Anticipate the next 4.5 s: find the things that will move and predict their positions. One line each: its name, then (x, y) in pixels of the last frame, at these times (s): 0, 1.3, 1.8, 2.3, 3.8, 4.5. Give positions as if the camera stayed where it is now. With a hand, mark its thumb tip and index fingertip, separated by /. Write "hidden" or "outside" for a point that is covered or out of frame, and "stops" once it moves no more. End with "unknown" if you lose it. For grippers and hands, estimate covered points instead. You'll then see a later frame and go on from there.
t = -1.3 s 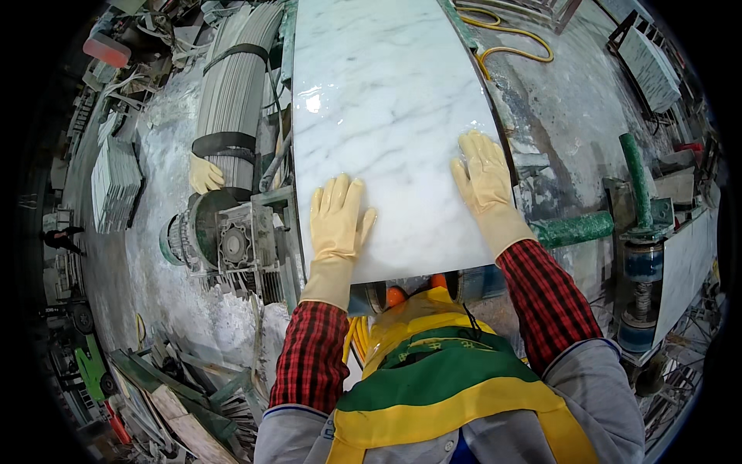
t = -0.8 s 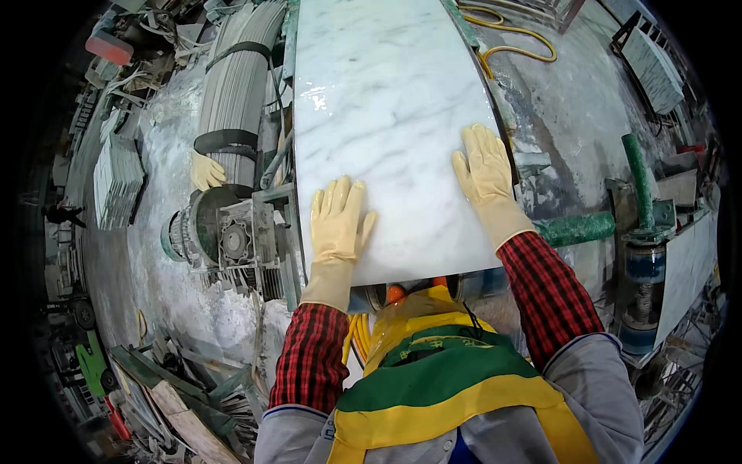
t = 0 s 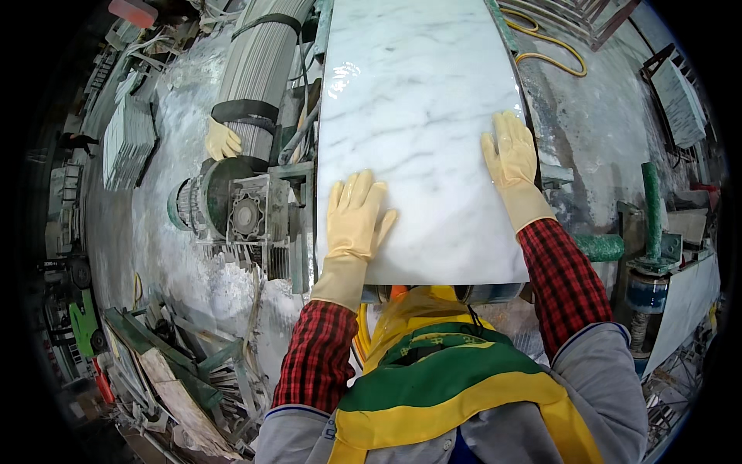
long white marble slab: (417, 107) (419, 116) (419, 121) (420, 124) (416, 60) (415, 86)
left hand: (389, 211)/(379, 185) (388, 223)/(369, 226) (388, 228)/(370, 233) (384, 233)/(375, 233) (384, 230)/(377, 231) (384, 242)/(377, 236)
right hand: (488, 136)/(499, 115) (488, 138)/(499, 116) (489, 142)/(501, 122) (489, 146)/(501, 124) (488, 186)/(496, 162) (514, 261)/(529, 240)

